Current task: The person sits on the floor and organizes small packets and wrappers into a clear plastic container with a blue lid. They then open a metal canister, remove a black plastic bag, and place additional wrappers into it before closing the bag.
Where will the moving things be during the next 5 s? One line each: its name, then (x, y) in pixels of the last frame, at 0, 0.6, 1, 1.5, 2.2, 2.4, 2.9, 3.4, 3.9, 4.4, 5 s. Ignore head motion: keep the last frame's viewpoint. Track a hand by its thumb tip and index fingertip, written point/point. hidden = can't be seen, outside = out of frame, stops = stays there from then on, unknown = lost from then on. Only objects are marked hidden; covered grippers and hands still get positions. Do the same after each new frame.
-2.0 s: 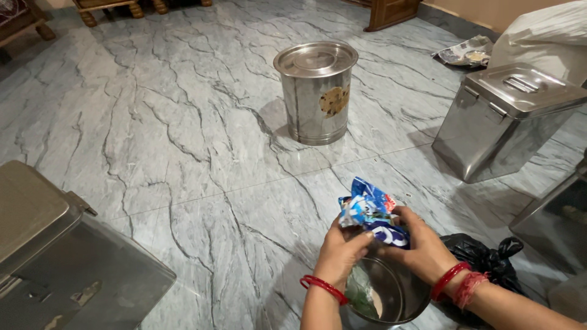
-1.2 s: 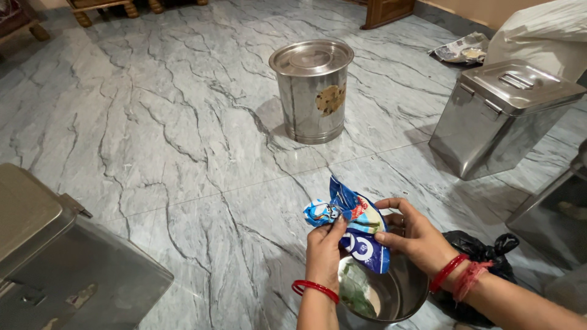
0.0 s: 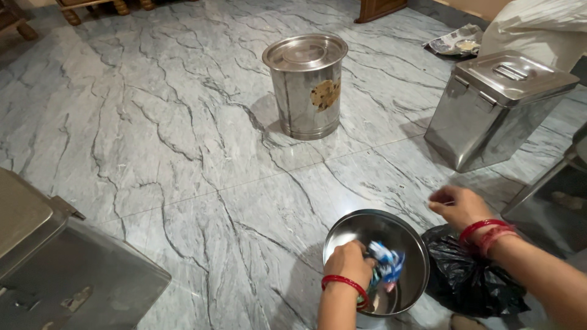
blue printed plastic packet: (385, 264) (393, 280) (395, 288) (342, 238) hidden hidden hidden hidden hidden hidden hidden
open round steel canister: (378, 258) (388, 276) (398, 284) (353, 229) (379, 241) stops
black plastic bag: (468, 277) (470, 289) (498, 251) outside (582, 311) (468, 227) (405, 227) (422, 256) (449, 261) (461, 229) (458, 225)
left hand: (374, 261)/(364, 250) (398, 306)/(376, 293) (401, 321)/(383, 296) (337, 241)/(328, 227) (413, 217)/(399, 218) (407, 199)/(391, 189) (360, 219)/(352, 203) (367, 225)/(378, 213) (384, 226)/(395, 213) (413, 238)/(421, 221) (409, 231)/(415, 212)
right hand: (431, 206)/(433, 200) (451, 253)/(467, 244) (458, 180)/(472, 185) (452, 181)/(451, 187) (412, 193)/(411, 191) (426, 196)/(432, 189) (397, 217)/(392, 186) (384, 224)/(378, 210) (390, 214)/(389, 219) (414, 191)/(406, 198) (399, 198)/(400, 220)

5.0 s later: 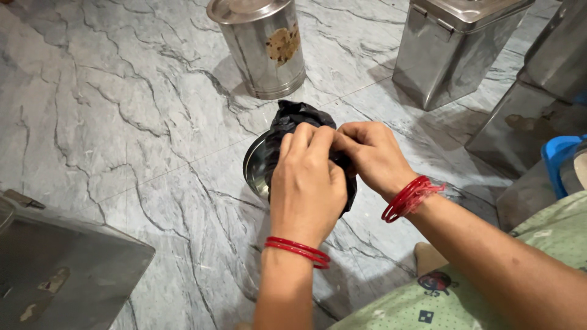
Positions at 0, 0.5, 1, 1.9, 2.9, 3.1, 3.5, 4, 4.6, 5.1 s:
black plastic bag: (307, 133) (315, 145) (356, 178) (338, 215) (345, 212) (337, 214) (351, 201) (333, 200) (306, 177) (309, 182)
left hand: (330, 162)/(333, 143) (341, 146)/(335, 132) (338, 141)/(338, 112) (305, 194)/(307, 181) (318, 165)/(313, 165) (315, 163)/(315, 162) (352, 166)/(337, 158) (297, 156)/(301, 156) (227, 174)/(233, 172) (344, 193)/(337, 176)
right hand: (331, 134)/(336, 156) (366, 94)/(354, 122) (399, 63)/(359, 83) (356, 112)/(345, 126) (333, 169)/(322, 155) (326, 167)/(332, 165) (343, 126)/(345, 157) (343, 128)/(344, 150) (379, 104)/(378, 120) (350, 135)/(356, 143)

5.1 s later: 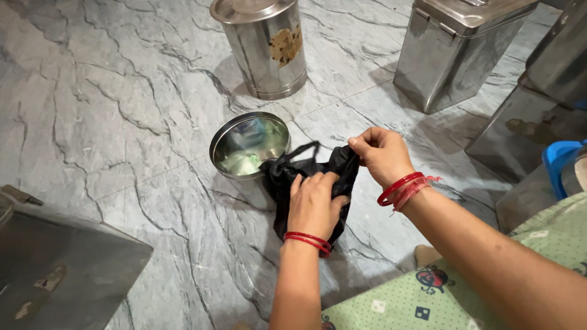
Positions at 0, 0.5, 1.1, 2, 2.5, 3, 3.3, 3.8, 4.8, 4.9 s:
black plastic bag: (310, 185) (291, 193) (306, 196) (331, 193) (333, 188) (331, 206) (323, 213) (329, 203) (324, 195) (326, 196)
left hand: (345, 196)/(337, 179) (343, 188)/(340, 185) (357, 209)/(352, 208) (319, 236)/(285, 196) (314, 202)/(314, 194) (307, 226)/(298, 195) (300, 245)/(297, 219) (309, 227)/(305, 218) (307, 199)/(298, 181) (309, 203)/(293, 178)
right hand: (351, 139)/(356, 147) (325, 146)/(323, 151) (349, 191)/(351, 193) (363, 211)/(351, 155) (352, 230)/(323, 192) (361, 252)/(333, 206) (353, 223)/(360, 195) (359, 201)/(367, 183) (340, 185)/(337, 160) (337, 178)/(331, 160)

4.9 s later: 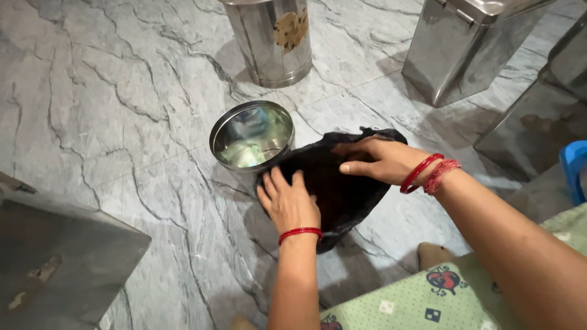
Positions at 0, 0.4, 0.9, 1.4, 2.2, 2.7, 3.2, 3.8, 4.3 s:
black plastic bag: (332, 188) (331, 185) (337, 181) (342, 182) (337, 193) (340, 211) (341, 204) (320, 204) (320, 215)
left hand: (313, 195)/(298, 169) (317, 203)/(286, 186) (319, 177)/(301, 154) (331, 179)/(311, 147) (312, 183)/(309, 177) (302, 178)/(299, 179) (286, 158)/(300, 160) (262, 184)/(268, 184) (262, 193)/(271, 191)
right hand: (345, 169)/(338, 150) (351, 153)/(341, 123) (350, 154)/(352, 109) (350, 175)/(362, 115) (339, 154)/(338, 163) (323, 189)/(320, 177) (361, 198)/(342, 139) (339, 187)/(326, 170) (359, 232)/(345, 205)

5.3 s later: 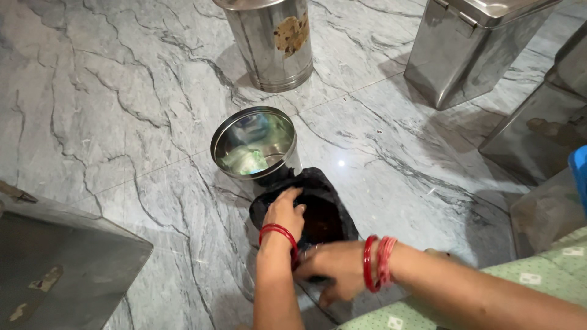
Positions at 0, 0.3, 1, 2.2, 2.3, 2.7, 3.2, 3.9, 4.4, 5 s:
black plastic bag: (314, 218) (318, 235) (330, 217) (332, 219) (329, 222) (327, 218) (309, 220) (326, 244) (310, 230) (308, 208)
left hand: (303, 205)/(300, 188) (307, 212)/(300, 193) (329, 261)/(318, 246) (318, 232)/(295, 207) (311, 223)/(295, 212) (302, 238)/(277, 240) (270, 196)/(263, 194) (292, 205)/(306, 180) (268, 180)/(266, 178) (235, 215)/(234, 191)
right hand: (329, 305)/(294, 286) outside/(334, 325) (356, 227)/(333, 178) (346, 204)/(337, 169) (346, 184)/(338, 165) (347, 188)/(372, 155) (327, 168)/(322, 164) (328, 209)/(326, 196) (326, 201)/(332, 198) (365, 105)/(363, 95)

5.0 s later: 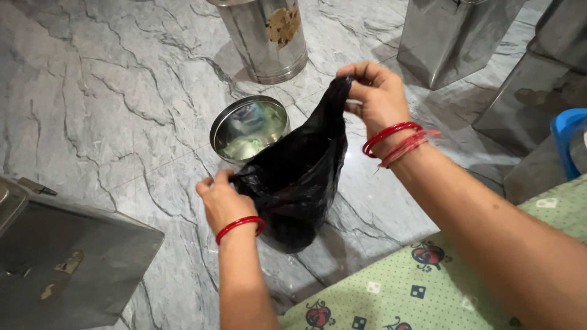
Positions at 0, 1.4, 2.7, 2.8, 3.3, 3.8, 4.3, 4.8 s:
black plastic bag: (298, 183) (317, 205) (305, 167) (297, 185) (268, 189) (296, 174) (331, 148) (397, 125)
left hand: (233, 195)/(230, 172) (299, 132)/(302, 118) (324, 179)/(291, 146) (307, 173)/(296, 158) (251, 170)/(249, 170) (310, 170)/(303, 166) (353, 165)/(348, 155) (355, 157)/(361, 159)
right hand: (344, 83)/(341, 74) (323, 206)/(303, 171) (292, 168)/(288, 154) (287, 181)/(284, 167) (282, 165)/(291, 198) (305, 153)/(285, 178) (340, 126)/(317, 151) (383, 110)/(360, 117)

